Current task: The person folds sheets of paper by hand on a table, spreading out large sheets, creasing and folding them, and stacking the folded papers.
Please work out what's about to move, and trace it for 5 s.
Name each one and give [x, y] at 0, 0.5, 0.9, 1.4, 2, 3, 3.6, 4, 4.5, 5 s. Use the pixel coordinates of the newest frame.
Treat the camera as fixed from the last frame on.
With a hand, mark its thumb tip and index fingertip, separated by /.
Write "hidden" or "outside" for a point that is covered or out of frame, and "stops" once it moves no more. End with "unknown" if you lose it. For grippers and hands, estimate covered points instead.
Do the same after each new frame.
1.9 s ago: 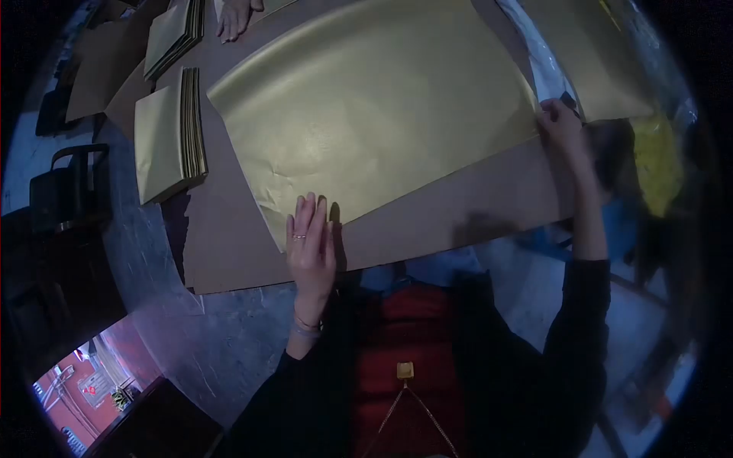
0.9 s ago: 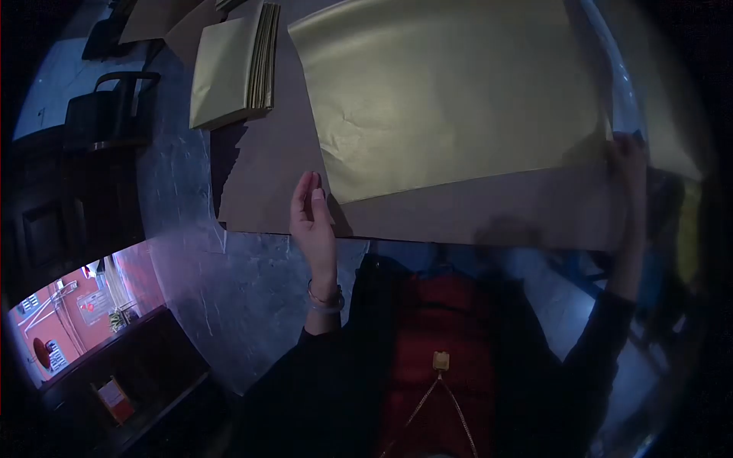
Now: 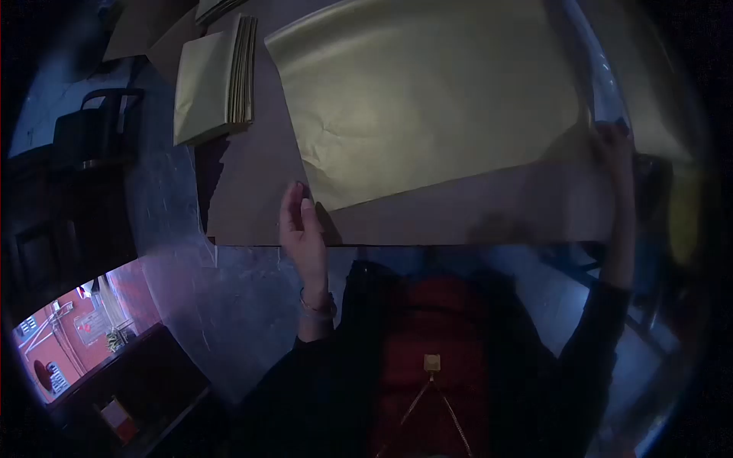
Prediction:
gold paper sheet: [426, 97] [426, 92] [434, 94] [466, 95] [459, 84] [429, 81] [436, 78] [422, 80] [426, 77] [448, 76]
left hand: [304, 201]/[294, 183] [327, 197]/[318, 177] [338, 198]/[332, 177] [403, 200]/[411, 181] [408, 196]/[415, 183] [419, 19]/outside [328, 26]/[303, 13] [327, 25]/[283, 27] unknown
right hand: [593, 133]/[594, 126] [594, 132]/[596, 124] [593, 135]/[596, 127] [590, 137]/[593, 130] [481, 168]/[479, 152] [428, 19]/outside [329, 33]/[323, 16] outside outside outside

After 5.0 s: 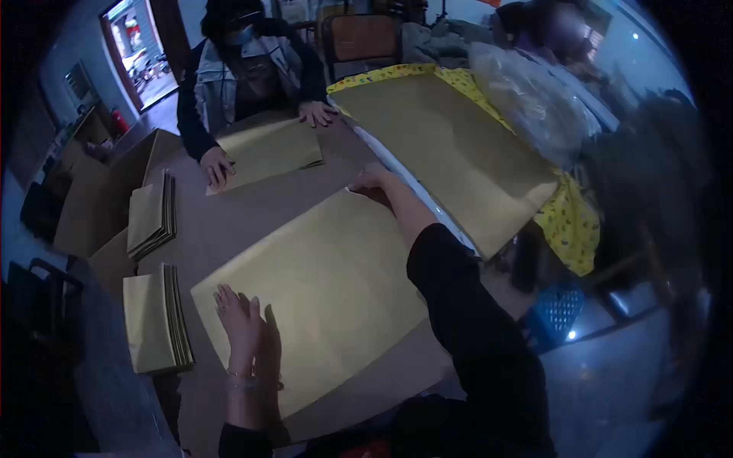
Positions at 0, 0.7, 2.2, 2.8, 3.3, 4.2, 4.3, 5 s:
gold paper sheet: [321, 298] [309, 303] [357, 337] [325, 401] [314, 350] [297, 326] stops
left hand: [256, 303]/[225, 287] [362, 359]/[334, 327] [397, 419]/[391, 403] outside [232, 359]/[228, 357] [245, 390]/[241, 390] [246, 390]/[244, 394] [249, 395]/[243, 397]
right hand: [346, 187]/[354, 180] [343, 187]/[352, 191] [476, 288]/[467, 277] [413, 376]/[393, 357] [424, 318]/[408, 321] [389, 310]/[402, 313] stops

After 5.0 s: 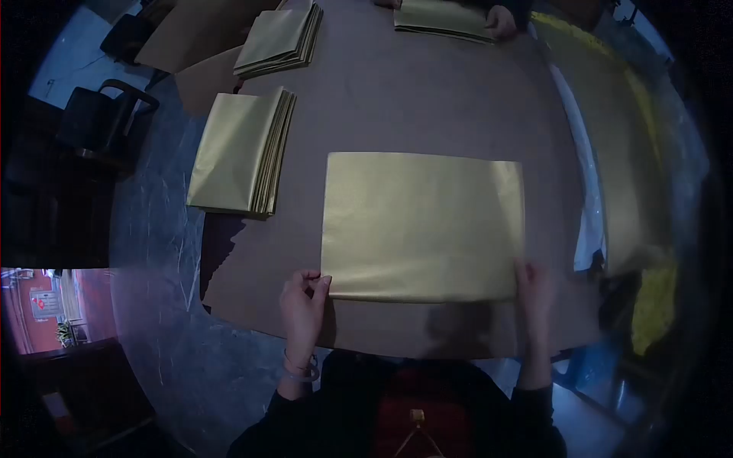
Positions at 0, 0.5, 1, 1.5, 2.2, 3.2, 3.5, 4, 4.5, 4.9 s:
gold paper sheet: [424, 227] [428, 227] [446, 223] [450, 215] [448, 216] [436, 222] [430, 223] [448, 225] [444, 226] [439, 227]
left hand: [325, 279]/[314, 276] [326, 279]/[317, 279] [416, 289]/[428, 248] [521, 222]/[524, 181] stops
right hand: [517, 261]/[522, 269] [518, 262]/[528, 260] [513, 265]/[524, 257] [510, 266]/[521, 260] [512, 265]/[523, 256] [514, 265]/[524, 253] [512, 267]/[523, 254] [521, 289]/[528, 276] [520, 295]/[528, 277] [501, 299]/[512, 268]

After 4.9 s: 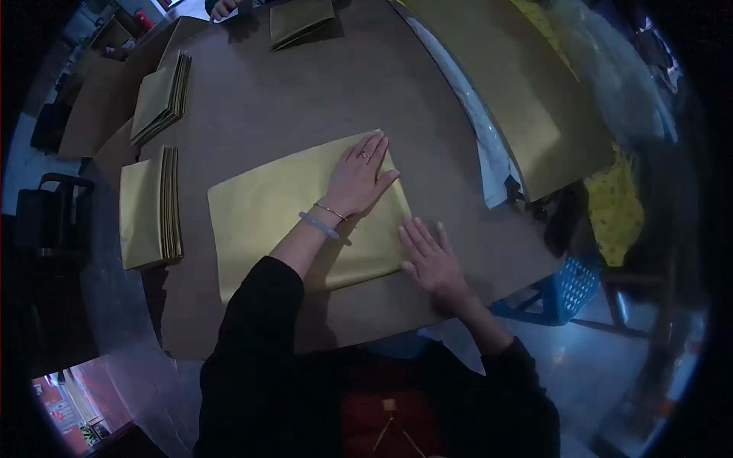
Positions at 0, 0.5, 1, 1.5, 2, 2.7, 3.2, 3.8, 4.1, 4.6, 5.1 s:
gold paper sheet: [309, 218] [309, 222] [311, 222] [302, 225] [301, 228] [295, 239] [302, 236] [289, 241] [297, 232] [305, 230] [318, 216]
left hand: [396, 176]/[382, 138] [401, 173]/[378, 134] [382, 155]/[365, 124] [379, 164]/[372, 135] [382, 233]/[355, 203] [245, 263]/[219, 247] [241, 264]/[221, 246] [243, 270]/[217, 250] [286, 278]/[264, 251] [291, 246]/[269, 214] [268, 212]/[246, 189]
right hand: [403, 265]/[403, 230] [420, 290]/[412, 258] [387, 160]/[374, 138] [405, 239]/[400, 209] [406, 237]/[398, 207] [362, 245]/[361, 204] [264, 270]/[269, 222] [360, 233]/[359, 196] [285, 273]/[269, 249] [358, 144]/[361, 115] [392, 197]/[402, 200]

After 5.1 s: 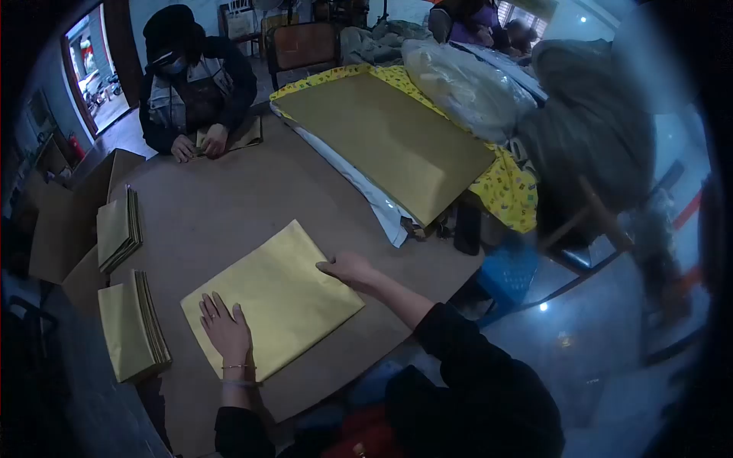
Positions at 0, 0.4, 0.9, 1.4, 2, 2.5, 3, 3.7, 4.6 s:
gold paper sheet: [273, 300] [274, 304] [289, 312] [297, 311] [281, 317] [251, 324] [256, 326] [253, 322] [258, 325]
left hand: [234, 308]/[212, 294] [230, 307]/[213, 292] [314, 345]/[290, 325] [341, 372]/[317, 348] [336, 378]/[313, 356] [339, 382]/[327, 367] [336, 381]/[315, 365] stops
right hand: [321, 268]/[331, 269] [335, 278]/[337, 287] [368, 289]/[373, 295] [385, 315]/[378, 304] [319, 324]/[311, 287] [231, 367]/[227, 350] [237, 366]/[235, 358] [237, 366]/[233, 360] [242, 367]/[239, 364]

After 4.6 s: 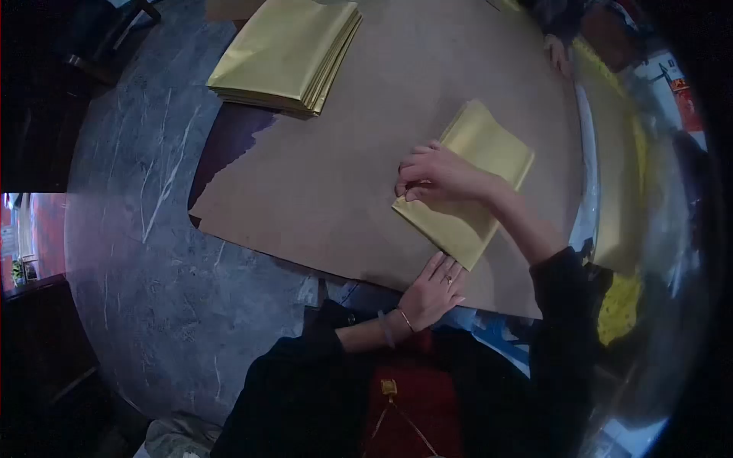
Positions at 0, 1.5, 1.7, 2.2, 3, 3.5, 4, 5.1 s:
left hand: [461, 299]/[463, 267] [460, 304]/[463, 269] [449, 298]/[456, 270] [424, 241]/[421, 216] [423, 239]/[419, 216] [423, 240]/[419, 216] [427, 232]/[420, 208] [432, 234]/[428, 175]
right hand: [408, 203]/[406, 196] [407, 199]/[408, 195] [408, 198]/[409, 194] [410, 196]/[407, 193] [490, 121]/[488, 119] [491, 123]/[493, 118] [439, 164]/[449, 135] [443, 204]/[447, 167]

